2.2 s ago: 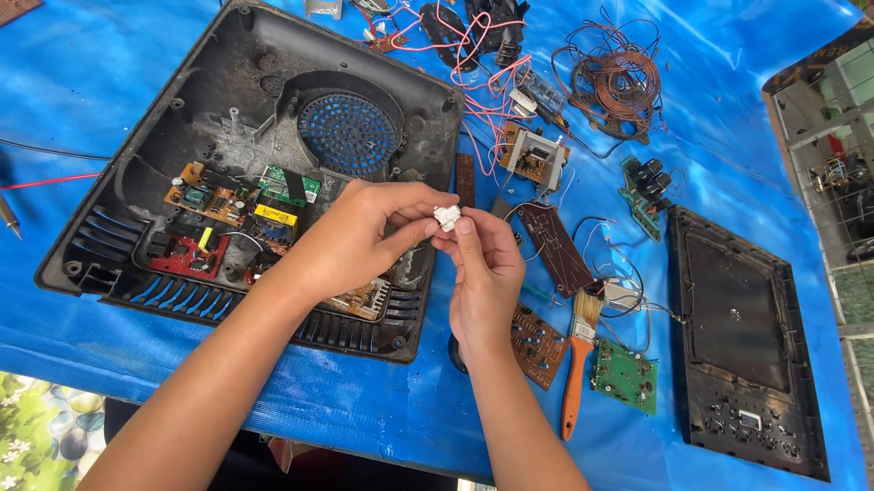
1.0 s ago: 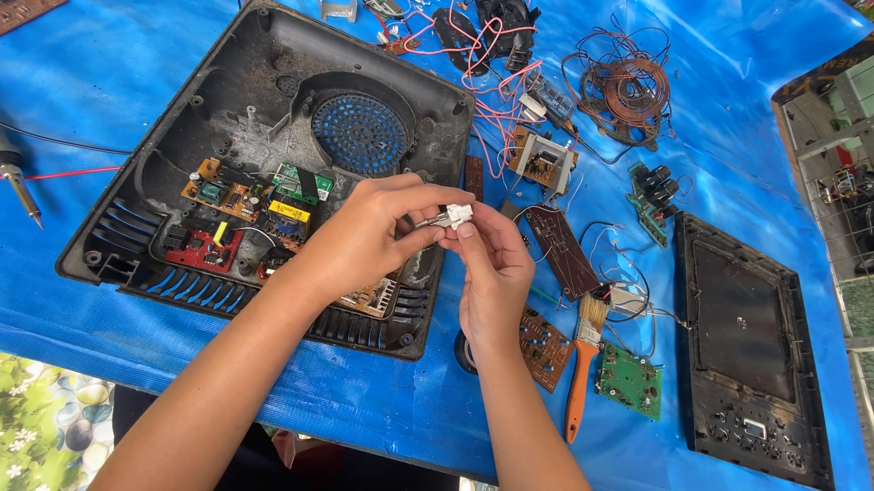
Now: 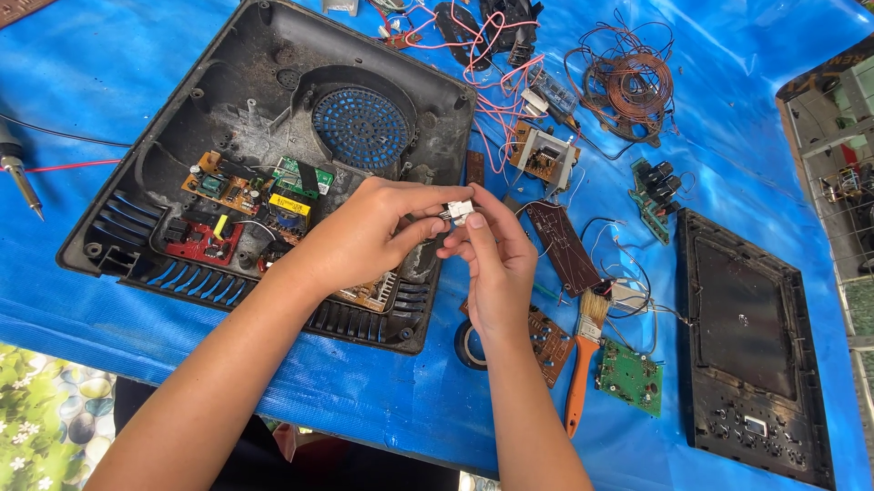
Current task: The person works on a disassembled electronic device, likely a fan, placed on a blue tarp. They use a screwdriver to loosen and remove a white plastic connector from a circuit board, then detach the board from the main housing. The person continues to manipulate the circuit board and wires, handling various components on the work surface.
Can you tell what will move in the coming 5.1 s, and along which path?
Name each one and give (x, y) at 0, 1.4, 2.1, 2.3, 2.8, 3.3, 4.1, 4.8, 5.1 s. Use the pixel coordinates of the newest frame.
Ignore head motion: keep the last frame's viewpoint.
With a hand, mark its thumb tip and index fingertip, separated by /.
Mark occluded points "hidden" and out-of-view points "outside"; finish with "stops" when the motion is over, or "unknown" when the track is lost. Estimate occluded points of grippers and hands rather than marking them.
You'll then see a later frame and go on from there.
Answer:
small white plastic connector: (460, 210) (481, 210) (475, 210) (476, 208) (472, 209) (469, 206) (494, 220) (496, 236) (493, 235)
left hand: (434, 222)/(471, 188) (427, 221)/(434, 218) (434, 222)/(439, 229) (435, 220)/(445, 223) (435, 214)/(439, 232) (436, 215)/(432, 222) (448, 221)/(451, 217) (439, 246)/(429, 237) (437, 244)/(424, 240)
right hand: (472, 215)/(470, 188) (495, 215)/(482, 203) (490, 215)/(476, 198) (489, 215)/(476, 197) (485, 216)/(477, 195) (484, 215)/(488, 200) (504, 226)/(488, 202) (508, 256)/(491, 220) (504, 251)/(487, 221)

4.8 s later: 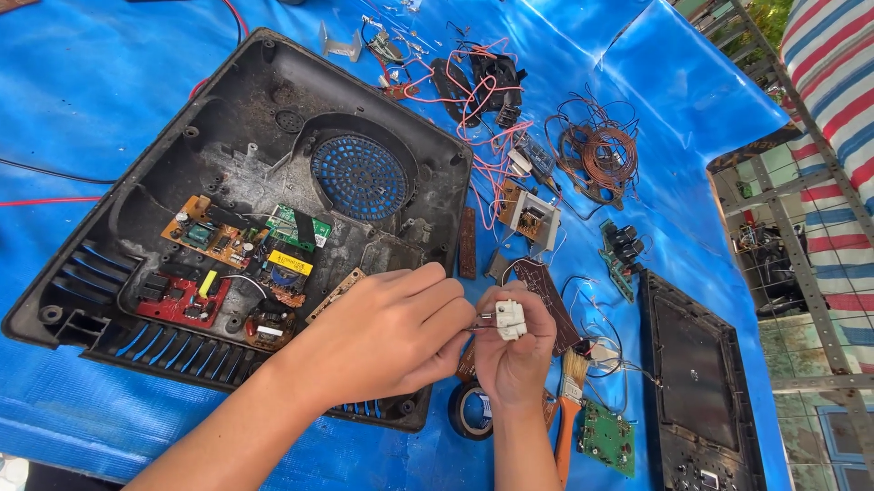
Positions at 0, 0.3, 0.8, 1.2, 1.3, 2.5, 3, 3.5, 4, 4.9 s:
small white plastic connector: (509, 319) (505, 317) (514, 317) (509, 319) (510, 319) (509, 301) (518, 312) (527, 315) (522, 288) (495, 286)
left hand: (459, 334)/(452, 326) (454, 330)/(444, 327) (455, 337)/(442, 336) (458, 340)/(447, 333) (459, 342)/(448, 333) (448, 343)/(452, 331) (460, 362)/(455, 315) (462, 384)/(445, 342) (456, 325)/(440, 316) (471, 314)/(457, 309)
right hand: (526, 345)/(499, 298) (522, 339)/(495, 299) (529, 343)/(504, 298) (523, 344)/(499, 301) (525, 345)/(500, 301) (527, 317)/(499, 286) (539, 330)/(503, 298) (547, 332)/(511, 300) (540, 297)/(516, 276) (490, 292)/(487, 284)

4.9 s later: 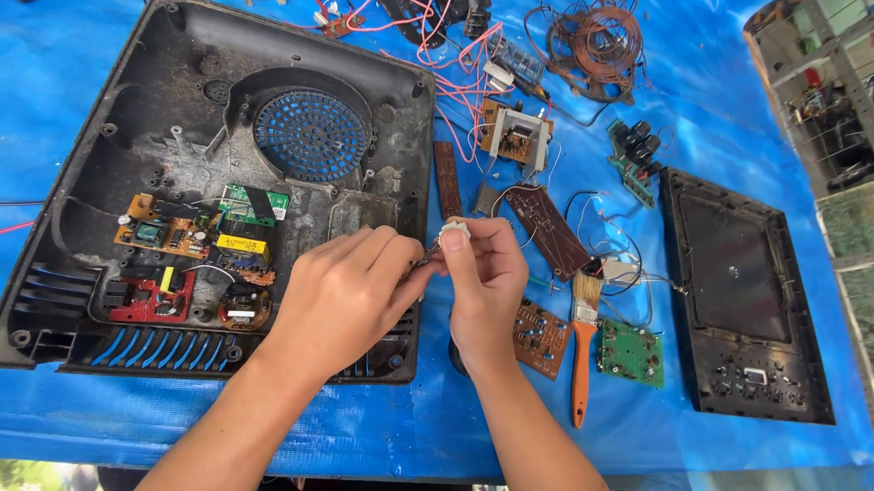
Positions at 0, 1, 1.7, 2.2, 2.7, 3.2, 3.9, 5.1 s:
small white plastic connector: (453, 230) (460, 228) (463, 216) (465, 208) stops
brown circuit board with heatsink, yellow parts and attached wires: (205, 280) (205, 280) (205, 280) (205, 280) (205, 280) (413, 327) outside outside
left hand: (427, 267)/(406, 266) (410, 245)/(409, 256) (418, 280)/(415, 262) (421, 262)/(412, 264) (323, 228)/(357, 194) (404, 302)/(400, 274) (594, 336)/(598, 365) outside
right hand: (448, 238)/(450, 228) (474, 227)/(459, 217) (479, 221)/(469, 217) (485, 227)/(459, 241) (466, 236)/(443, 239) (462, 246)/(457, 221) (438, 462)/(524, 281) outside/(557, 417)

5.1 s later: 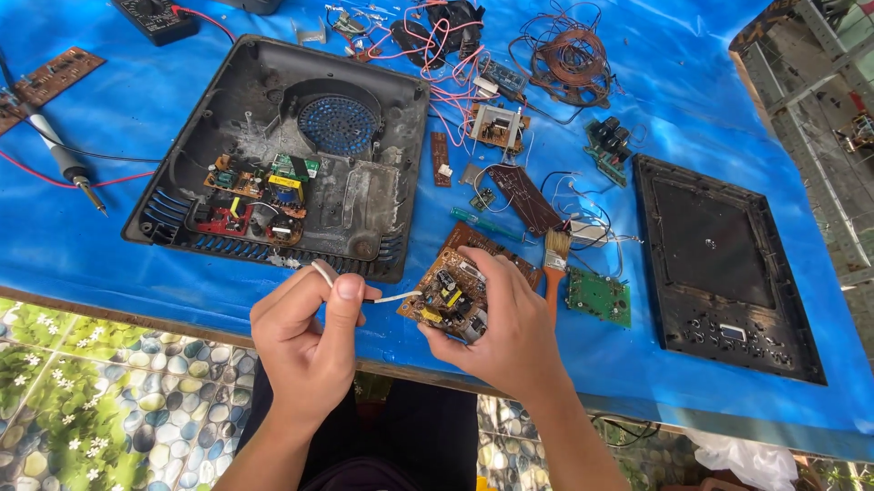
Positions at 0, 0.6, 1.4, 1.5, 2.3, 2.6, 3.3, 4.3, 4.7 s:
brown circuit board with heatsink, yellow parts and attached wires: (453, 296) (468, 283) (454, 257) (459, 252) (467, 294) (467, 279) (443, 273) (412, 354) (407, 378)
left hand: (359, 278)/(363, 319) (357, 306)/(343, 325) (428, 315)/(423, 300) (424, 313)/(419, 297) (407, 300)/(406, 290) (400, 301)/(417, 282) (396, 278)/(394, 246) (409, 393)/(407, 331) (399, 423)/(391, 360)
right hand: (424, 322)/(467, 248) (433, 309)/(478, 222) (438, 301)/(462, 214) (440, 302)/(472, 214) (449, 347)/(468, 267) (443, 327)/(467, 247) (457, 277)/(456, 270) (459, 329)/(487, 339) (452, 355)/(483, 365)

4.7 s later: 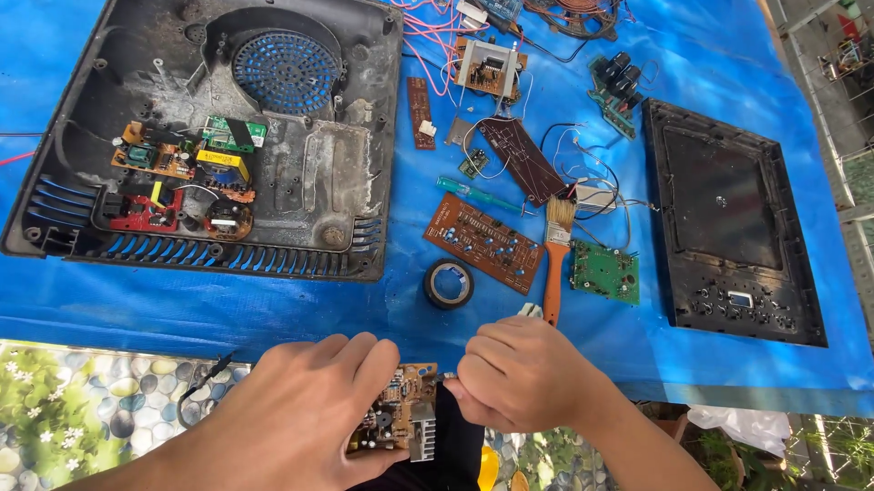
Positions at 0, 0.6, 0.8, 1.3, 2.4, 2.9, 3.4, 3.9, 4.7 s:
brown circuit board with heatsink, yellow parts and attached wires: (396, 412) (357, 399) (341, 367) (334, 340) (349, 351) (357, 358) stops
left hand: (390, 452)/(374, 384) (344, 442)/(327, 371) (334, 415)/(353, 323) (319, 371)/(347, 280) (390, 369)/(359, 323) (397, 388)/(359, 329) stops
right hand: (448, 375)/(485, 386) (416, 372)/(453, 383) (401, 344)/(430, 354) (387, 329)/(401, 340) (395, 345)/(419, 364) (396, 358)/(426, 379) (393, 361)/(423, 384) (398, 359)/(423, 380) (400, 365)/(423, 385)

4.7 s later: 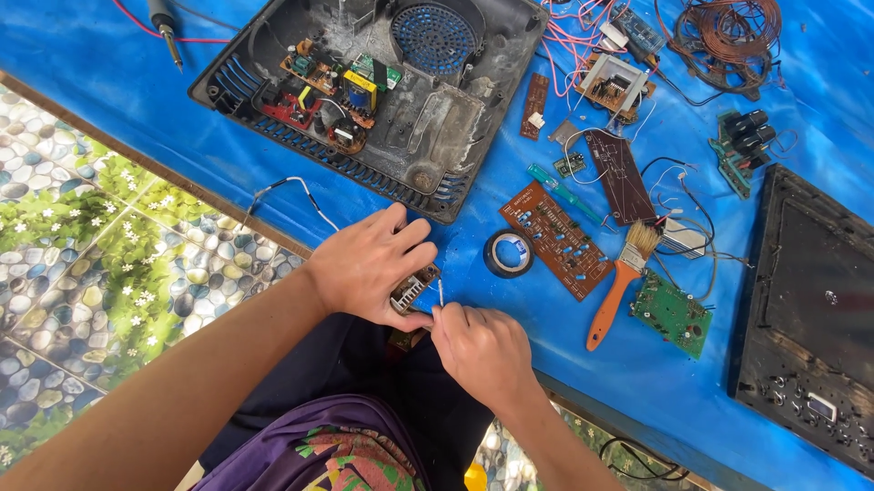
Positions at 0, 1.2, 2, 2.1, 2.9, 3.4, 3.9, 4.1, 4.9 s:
brown circuit board with heatsink, yellow parts and attached wires: (408, 282) (404, 277) (574, 146) (589, 141) (618, 143) (635, 172) stops
left hand: (434, 321)/(422, 256) (422, 325)/(434, 251) (539, 171)/(582, 90) (551, 167)/(601, 84) (580, 161)/(565, 141) (572, 147)/(592, 129) (576, 158)/(584, 150) (575, 166)/(584, 157) (588, 172)/(599, 148)
right hand: (441, 309)/(455, 335) (459, 296)/(467, 294) (660, 158)/(664, 159) (674, 164)/(674, 167) (702, 165)/(687, 152) (661, 188)/(675, 179) (636, 180)/(662, 183) (643, 185)/(666, 183) (646, 185)/(657, 174)

